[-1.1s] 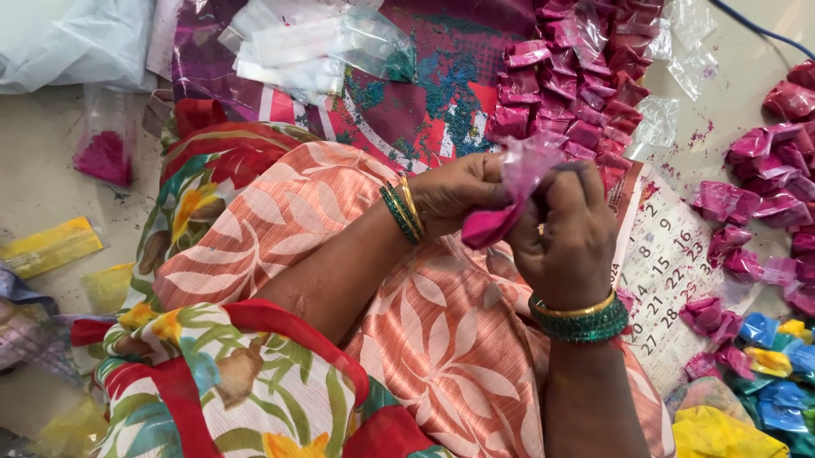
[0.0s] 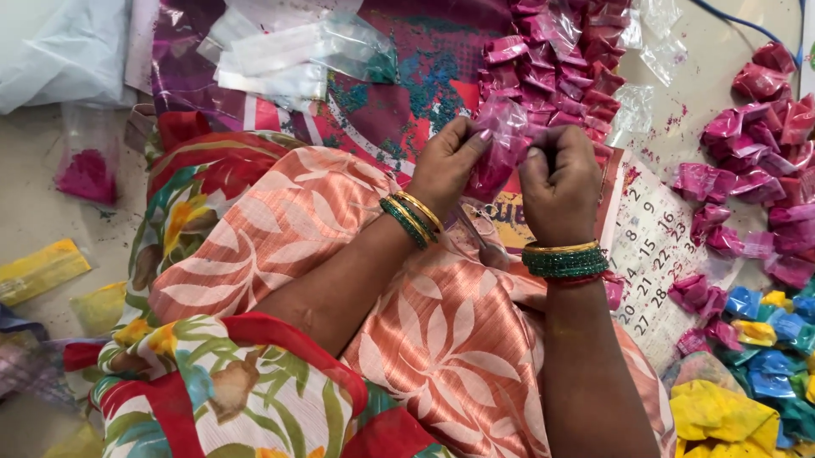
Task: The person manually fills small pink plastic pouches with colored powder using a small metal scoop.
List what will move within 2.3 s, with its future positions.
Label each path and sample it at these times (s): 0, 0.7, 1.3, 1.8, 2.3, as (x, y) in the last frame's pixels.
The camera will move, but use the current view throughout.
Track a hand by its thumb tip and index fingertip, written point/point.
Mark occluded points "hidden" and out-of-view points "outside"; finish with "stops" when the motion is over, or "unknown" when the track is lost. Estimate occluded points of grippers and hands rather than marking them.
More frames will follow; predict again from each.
small plastic pouch of pink powder: (499, 150) (502, 143) (498, 156) (515, 160) (565, 179)
left hand: (485, 134)/(489, 137) (489, 136)/(497, 140) (494, 146)/(497, 149) (498, 149)/(501, 148) (516, 198)/(519, 159)
right hand: (534, 151)/(540, 146) (510, 154)/(520, 151) (516, 148)/(517, 145) (517, 176)/(542, 104) (601, 187)/(607, 173)

